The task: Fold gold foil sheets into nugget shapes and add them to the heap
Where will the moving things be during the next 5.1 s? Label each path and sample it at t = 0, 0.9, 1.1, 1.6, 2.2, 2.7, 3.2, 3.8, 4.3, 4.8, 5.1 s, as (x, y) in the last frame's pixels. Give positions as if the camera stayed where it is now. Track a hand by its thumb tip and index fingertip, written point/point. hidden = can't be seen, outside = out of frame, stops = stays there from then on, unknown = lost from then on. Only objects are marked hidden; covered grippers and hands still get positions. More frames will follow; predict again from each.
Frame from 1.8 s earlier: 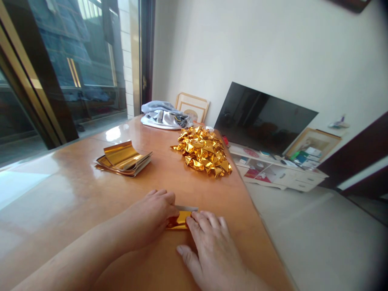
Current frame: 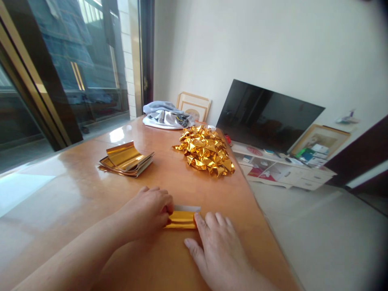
gold foil sheet with white edge: (182, 218) (184, 219) (185, 219) (188, 219) (188, 218) (190, 220) (187, 219) (183, 220) (178, 222) (187, 221) (189, 220)
left hand: (165, 215)/(169, 218) (177, 212)/(171, 216) (178, 214)/(173, 215) (180, 217)/(183, 223) (183, 218)/(185, 221) (180, 218)/(184, 222) (176, 217)/(185, 224) (173, 215)/(185, 223) (175, 215)/(186, 222) (177, 217)/(181, 224) (177, 217)/(182, 218)
right hand: (192, 238)/(195, 216) (192, 239)/(195, 219) (192, 239)/(195, 220) (191, 239)/(195, 220) (180, 264)/(182, 236) (197, 247)/(203, 243) (176, 257)/(178, 238) (169, 262)/(172, 244) (158, 270)/(163, 238) (197, 251)/(198, 241) (207, 220)/(207, 216)

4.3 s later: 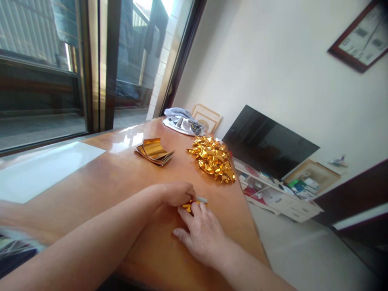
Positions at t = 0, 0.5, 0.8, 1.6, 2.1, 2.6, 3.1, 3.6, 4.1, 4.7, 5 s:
gold foil sheet with white edge: (191, 205) (197, 206) (198, 207) (193, 204) (198, 202) (199, 195) (199, 200) (196, 205) stops
left hand: (188, 200)/(195, 208) (189, 202)/(191, 208) (189, 202)/(192, 204) (185, 199)/(187, 198) (188, 195)/(191, 197) (190, 193)/(191, 193) (193, 196)/(195, 192) (191, 204)/(195, 198) (187, 202)/(194, 198) (185, 200)/(191, 206) (184, 203)/(190, 207)
right hand: (177, 231)/(180, 213) (204, 226)/(203, 222) (212, 209)/(211, 207) (202, 207)/(203, 205) (202, 208)/(203, 194) (207, 197)/(205, 198) (209, 194)/(207, 193) (206, 196)/(206, 191) (205, 196)/(205, 191) stops

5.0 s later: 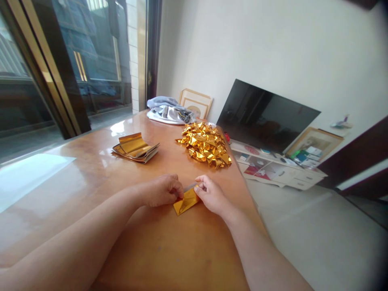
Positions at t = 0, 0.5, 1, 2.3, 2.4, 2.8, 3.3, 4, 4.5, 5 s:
left hand: (174, 199)/(182, 202) (174, 200)/(181, 203) (174, 201)/(181, 204) (170, 198)/(174, 202) (172, 198)/(174, 202) (174, 198)/(172, 201) (176, 198)/(173, 200) (174, 196)/(182, 201) stops
right hand: (196, 189)/(195, 182) (187, 215)/(187, 208) (183, 211)/(182, 211) (189, 199)/(191, 203) (189, 199)/(190, 203) (190, 198)/(190, 202) (189, 198)/(189, 202) (191, 198)/(188, 200) (196, 214)/(185, 208) unknown

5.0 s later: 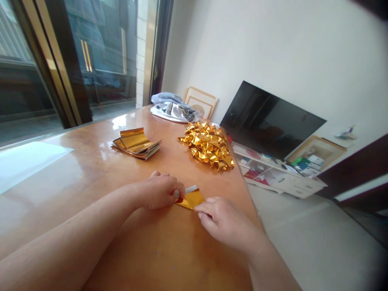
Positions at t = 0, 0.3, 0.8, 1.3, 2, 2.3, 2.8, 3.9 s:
left hand: (174, 198)/(181, 202) (175, 199)/(182, 202) (177, 199)/(182, 201) (170, 197)/(181, 201) (177, 200)/(181, 201) (179, 199)/(181, 201) (178, 197)/(178, 193) (182, 193)/(184, 189)

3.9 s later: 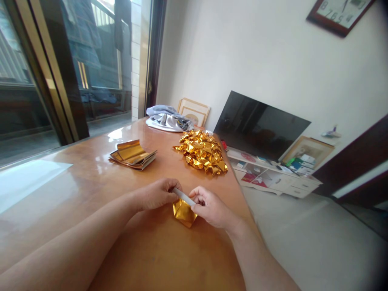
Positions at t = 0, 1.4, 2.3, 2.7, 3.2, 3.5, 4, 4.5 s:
gold foil sheet with white edge: (184, 209) (193, 208) (190, 203) stops
left hand: (178, 200)/(180, 196) (190, 219)/(190, 217) (190, 209)/(186, 213) (181, 204)/(184, 204) (176, 206)/(185, 209) (180, 206)/(192, 214) (182, 206)/(191, 213) (180, 208)/(189, 212)
right hand: (191, 209)/(190, 201) (196, 205)/(195, 200) (193, 216)/(198, 217) (193, 212)/(197, 217) (194, 211)/(199, 216) (193, 210)/(197, 215) (196, 215)/(199, 217) (196, 215)/(199, 218)

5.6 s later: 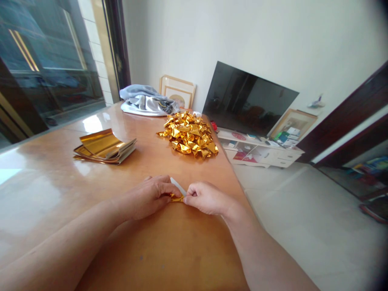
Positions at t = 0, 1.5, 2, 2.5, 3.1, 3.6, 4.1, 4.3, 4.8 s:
right hand: (187, 202)/(190, 205) (187, 201)/(189, 200) (190, 202)/(190, 200) (191, 210)/(183, 207) (186, 211)/(181, 206) (183, 213)/(174, 207) (181, 216)/(173, 207) (180, 217)/(171, 207) (194, 216)/(187, 207)

